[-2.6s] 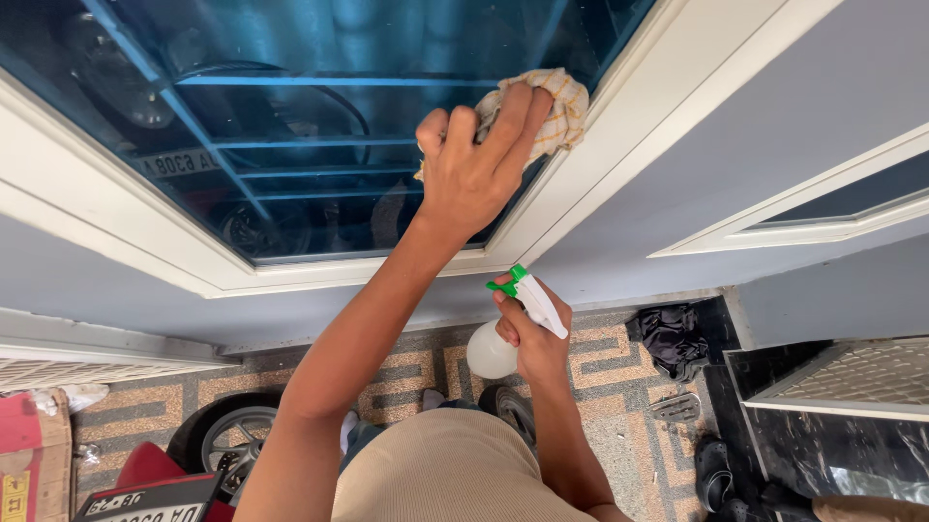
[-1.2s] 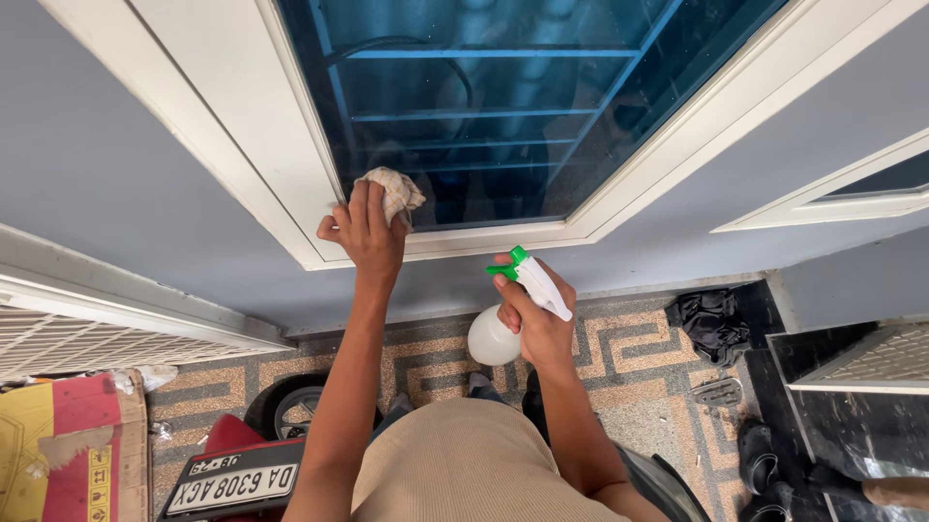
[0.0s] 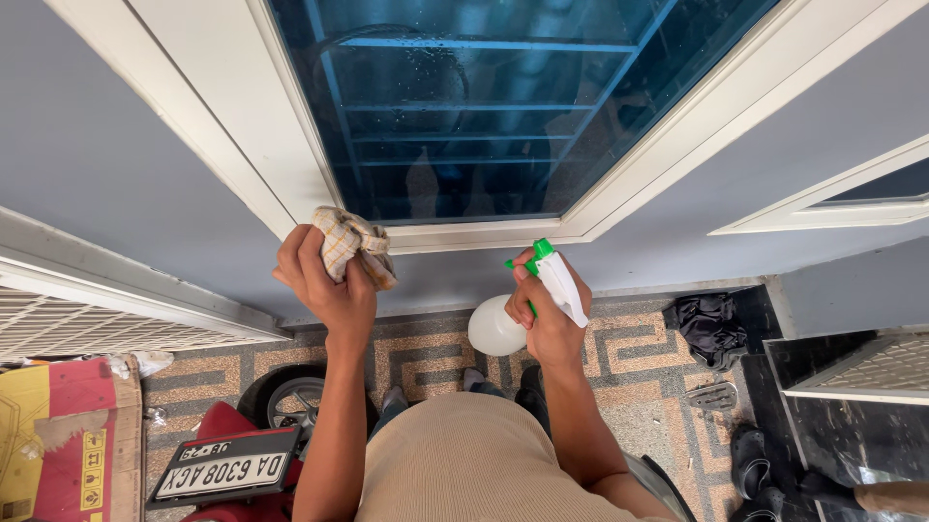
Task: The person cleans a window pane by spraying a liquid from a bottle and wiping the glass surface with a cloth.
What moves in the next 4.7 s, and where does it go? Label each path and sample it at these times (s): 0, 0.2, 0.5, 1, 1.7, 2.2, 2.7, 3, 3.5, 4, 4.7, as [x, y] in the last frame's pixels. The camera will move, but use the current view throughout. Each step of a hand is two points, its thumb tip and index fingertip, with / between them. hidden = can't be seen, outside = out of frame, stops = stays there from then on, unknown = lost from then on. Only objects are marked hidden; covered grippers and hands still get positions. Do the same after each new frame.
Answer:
cream checkered cloth: [353, 244] [358, 241] [360, 241] [371, 130] [447, 179] [501, 57] [434, 82] [404, 49] [434, 111] [502, 169] [352, 164]
white spray bottle with green nozzle: [518, 302] [522, 304] [521, 306] [534, 302] [567, 293] [569, 295] [567, 294] [556, 291] [545, 283] [558, 283] [528, 285]
left hand: [343, 251]/[326, 227] [348, 249]/[330, 226] [351, 247]/[333, 224] [364, 147]/[339, 115] [437, 189]/[432, 171] [470, 92]/[475, 45] [419, 114]/[411, 69] [389, 87]/[374, 37] [416, 133]/[415, 99] [487, 183]/[506, 155] [351, 171]/[331, 154]
right hand: [522, 272]/[517, 262] [520, 274]/[515, 266] [510, 279]/[504, 273] [519, 273]/[515, 266] [552, 267]/[547, 258] [551, 268]/[546, 259] [552, 267]/[547, 258] [541, 265]/[536, 256] [529, 256]/[523, 248] [542, 256]/[538, 248] [510, 258]/[504, 250]

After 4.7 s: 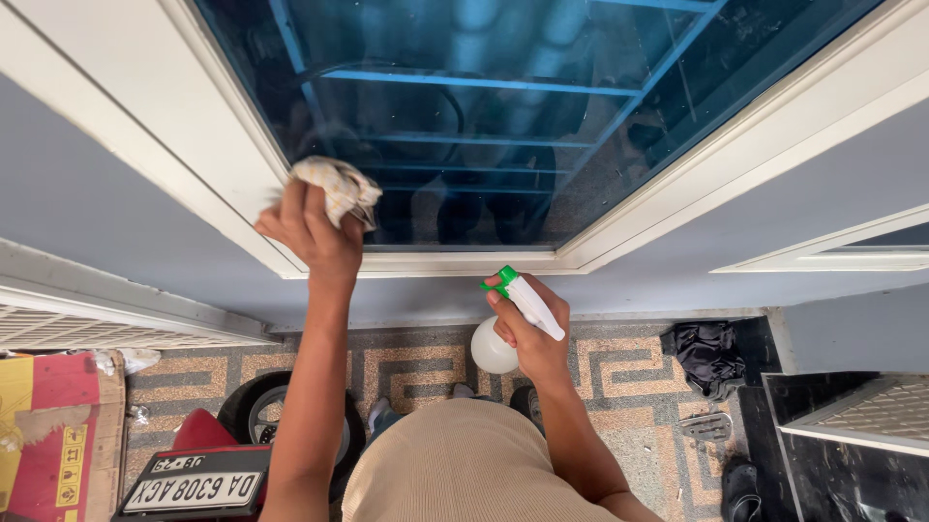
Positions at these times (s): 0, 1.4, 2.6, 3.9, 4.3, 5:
cream checkered cloth: [340, 188] [352, 241] [480, 191] [453, 109] [477, 173] [394, 154]
white spray bottle with green nozzle: [509, 323] [422, 332] [529, 331] [546, 329] [546, 327] [526, 328]
left hand: [338, 194]/[318, 179] [342, 253]/[346, 239] [468, 209]/[469, 182] [443, 137]/[429, 103] [463, 194]/[459, 169] [386, 174]/[375, 152]
right hand: [493, 294]/[488, 285] [412, 300]/[411, 291] [512, 302]/[509, 293] [531, 300]/[527, 293] [531, 299]/[526, 291] [511, 299]/[507, 289]

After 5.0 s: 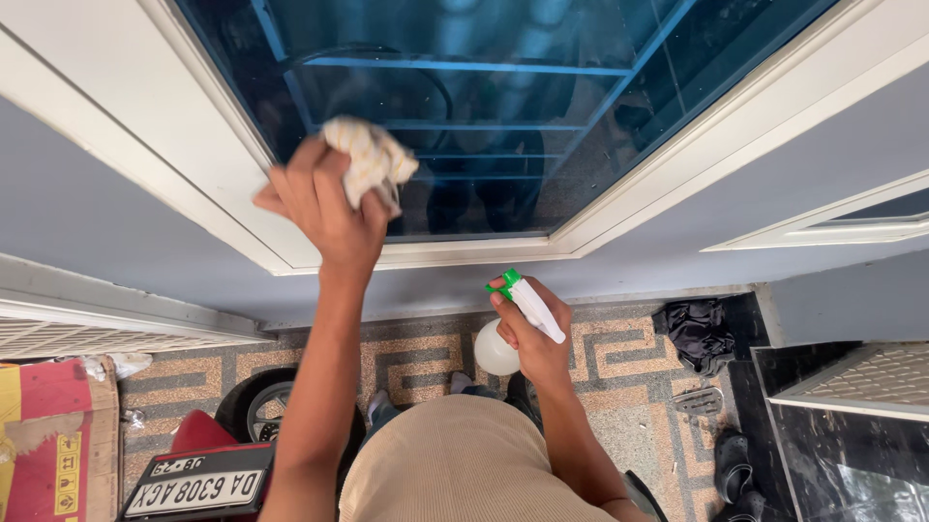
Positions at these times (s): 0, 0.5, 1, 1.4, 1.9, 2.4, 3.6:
cream checkered cloth: [369, 160] [433, 219] [398, 169] [368, 81] [581, 100] [667, 162] [531, 222]
white spray bottle with green nozzle: [512, 325] [483, 333] [484, 334] [511, 327] [585, 320] [650, 330] [650, 328]
left hand: [363, 180]/[349, 158] [420, 232]/[423, 216] [386, 195]/[372, 165] [367, 105]/[314, 47] [552, 122]/[564, 78] [633, 180]/[660, 149] [516, 232]/[527, 209]
right hand: [496, 296]/[492, 287] [469, 304]/[467, 295] [470, 306]/[468, 295] [495, 299]/[492, 289] [569, 292]/[565, 284] [638, 302]/[635, 293] [636, 296]/[631, 288]

